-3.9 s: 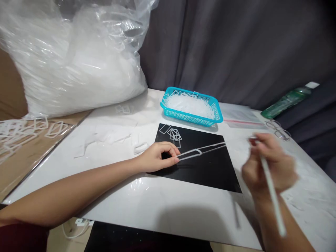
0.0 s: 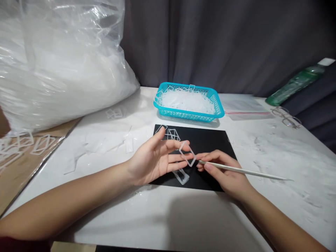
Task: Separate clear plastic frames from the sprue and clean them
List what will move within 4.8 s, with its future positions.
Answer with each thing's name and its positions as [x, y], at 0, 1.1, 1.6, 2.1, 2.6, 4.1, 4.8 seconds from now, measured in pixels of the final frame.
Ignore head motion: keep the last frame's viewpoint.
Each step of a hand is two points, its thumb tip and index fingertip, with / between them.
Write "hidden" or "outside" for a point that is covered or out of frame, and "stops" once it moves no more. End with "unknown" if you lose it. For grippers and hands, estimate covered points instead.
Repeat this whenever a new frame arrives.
white-handled craft knife: [243, 172] [252, 170] [269, 178] [261, 180] [263, 184] [291, 204] [271, 189]
thin clear plastic frame: [187, 154] [184, 154] [194, 161] [190, 160] [191, 165] [192, 178] [191, 185]
left hand: [165, 128]/[189, 148] [186, 153]/[184, 158] [189, 152]/[190, 152] [198, 165]/[196, 152] [197, 167]/[188, 165] [204, 174]/[192, 163] [204, 181]/[199, 182]
right hand: [205, 166]/[203, 164] [210, 154]/[209, 152] [222, 161]/[220, 158] [213, 166]/[214, 167] [210, 168]/[215, 172] [218, 169]/[223, 168] [210, 172]/[215, 173]

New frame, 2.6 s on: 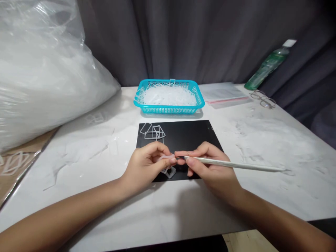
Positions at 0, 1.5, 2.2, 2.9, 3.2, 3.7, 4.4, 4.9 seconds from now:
white-handled craft knife: [232, 165] [254, 179] [238, 168] [234, 169] [234, 170] [238, 179] [254, 201] [231, 168]
thin clear plastic frame: [169, 158] [169, 170] [171, 178] [170, 178] [169, 177] [168, 176] [171, 178] [170, 176]
left hand: [176, 160]/[168, 159] [182, 165]/[172, 156] [183, 172]/[181, 174] [185, 180]/[176, 182] [184, 176]/[176, 180] [184, 177]/[174, 179] [186, 179]/[180, 183] [186, 180]/[176, 181]
right hand: [186, 159]/[192, 161] [195, 158]/[198, 156] [188, 162]/[192, 163] [186, 168]/[190, 167] [186, 170]/[190, 168] [184, 174]/[184, 172] [194, 160]/[191, 159] [185, 170]/[188, 168]

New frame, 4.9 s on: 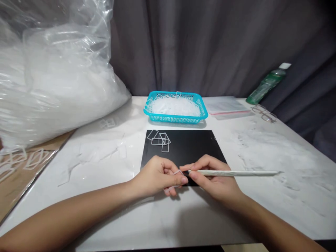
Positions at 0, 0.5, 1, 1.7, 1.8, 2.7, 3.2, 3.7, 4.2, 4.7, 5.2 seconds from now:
white-handled craft knife: [232, 173] [232, 175] [236, 182] [240, 171] [239, 171] [200, 185] [247, 141] [210, 200] [211, 202] [221, 182] [216, 194]
thin clear plastic frame: [176, 178] [175, 177] [175, 176] [176, 167] [177, 166] [181, 172] hidden hidden hidden hidden hidden
clear plastic frame with flash: hidden hidden hidden hidden hidden hidden [171, 174] [171, 178] [174, 173] [180, 175] [179, 180]
clear plastic frame with flash: hidden hidden hidden hidden hidden hidden hidden hidden hidden [169, 167] [163, 174]
left hand: [191, 183]/[182, 184] [189, 178]/[180, 182] [189, 176]/[179, 182] [161, 140]/[182, 158] [157, 138]/[182, 156] [168, 145]/[189, 168] [167, 176]/[170, 167] [170, 168]/[167, 171] [166, 164]/[158, 171] [172, 175]/[166, 161] [174, 180]/[171, 178]
right hand: [190, 174]/[193, 172] [190, 175]/[193, 175] [189, 175]/[190, 176] [198, 157]/[198, 155] [197, 157]/[198, 155] [186, 166]/[184, 167] [243, 132]/[245, 134] [183, 190]/[194, 175] [182, 171]/[195, 177] [185, 173]/[196, 167] [183, 172]/[195, 171]

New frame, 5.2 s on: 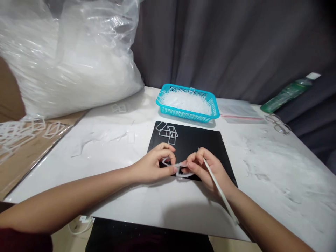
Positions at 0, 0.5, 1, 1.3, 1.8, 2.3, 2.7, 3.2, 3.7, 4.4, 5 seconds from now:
white-handled craft knife: [219, 188] [214, 187] [211, 179] [212, 203] [208, 188] [205, 181] [202, 191] [201, 189] [218, 185] [215, 178] [201, 178]
clear plastic frame with flash: [184, 170] [181, 169] [193, 159] [177, 168] [180, 168] [177, 171] [177, 173] [178, 173] [180, 165] [186, 161] [185, 166]
clear plastic frame with flash: [168, 162] [168, 170] [170, 168] [169, 173] [171, 173] [171, 173] [172, 177] [174, 177] [175, 167] [172, 155] [174, 165]
left hand: [178, 169]/[175, 167] [176, 155]/[169, 165] [179, 158]/[172, 165] [180, 157]/[174, 165] [181, 163]/[177, 168] [180, 158]/[176, 162] [182, 162]/[176, 159] [183, 167]/[179, 170] [177, 155]/[178, 159] [177, 159]/[174, 146] [175, 175]/[168, 171]
right hand: [189, 163]/[200, 165] [187, 168]/[201, 166] [201, 164]/[208, 172] [192, 178]/[202, 178] [182, 169]/[196, 167] [182, 169]/[194, 164] [182, 169]/[197, 173] [182, 165]/[196, 168] [187, 162]/[198, 162] [188, 156]/[200, 160] [191, 161]/[199, 164]

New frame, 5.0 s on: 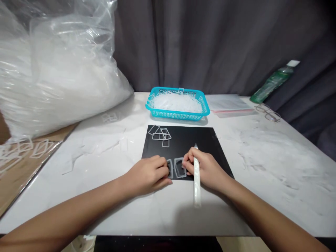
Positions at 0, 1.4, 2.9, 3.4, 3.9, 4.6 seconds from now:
white-handled craft knife: [197, 178] [225, 171] [233, 163] [225, 170] [289, 147] [211, 161]
clear plastic frame with flash: [180, 168] [176, 166] [168, 167] [172, 169] [167, 174] [170, 172]
clear plastic frame with flash: [169, 169] [166, 163] [166, 171] [165, 162] [166, 180] [165, 177]
left hand: [170, 178]/[164, 175] [170, 192]/[180, 183] [166, 183]/[173, 174] [171, 171]/[170, 158] [170, 169]/[171, 166] [168, 190]/[181, 166]
right hand: [185, 162]/[193, 164] [207, 148]/[205, 147] [225, 138]/[220, 135] [192, 159]/[196, 165] [260, 122]/[257, 124] [187, 157]/[187, 160]

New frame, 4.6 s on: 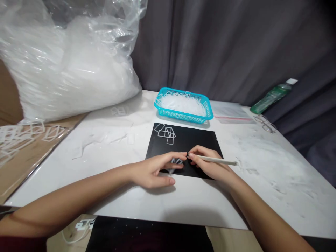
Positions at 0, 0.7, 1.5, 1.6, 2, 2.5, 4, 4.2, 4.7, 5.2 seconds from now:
white-handled craft knife: [213, 160] [201, 164] [190, 173] [192, 170] [190, 166] [191, 169] [182, 192] [181, 195] [246, 157] [209, 170]
clear plastic frame with flash: [177, 164] [176, 164] [170, 156] [170, 156] [170, 156] hidden [166, 157] [165, 156] [165, 152] [165, 152]
clear plastic frame with flash: [171, 168] [166, 167] [165, 158] [165, 158] [165, 158] [163, 160] [163, 160] [163, 161] [164, 161] [161, 163]
left hand: [173, 180]/[187, 160] [160, 169]/[165, 165] [157, 164]/[161, 163] [156, 165]/[160, 165] [156, 166]/[160, 167] [158, 171]/[161, 171] [156, 164]/[162, 160] [157, 164]/[161, 161] [159, 163]/[162, 162] [159, 165]/[154, 162]
right hand: [191, 154]/[190, 157] [175, 168]/[176, 171] [167, 168]/[166, 170] [168, 167]/[166, 170] [167, 164]/[166, 168] [168, 161]/[168, 165] [167, 169]/[162, 169] [170, 167]/[164, 170] [231, 135]/[230, 134] [187, 158]/[183, 153]

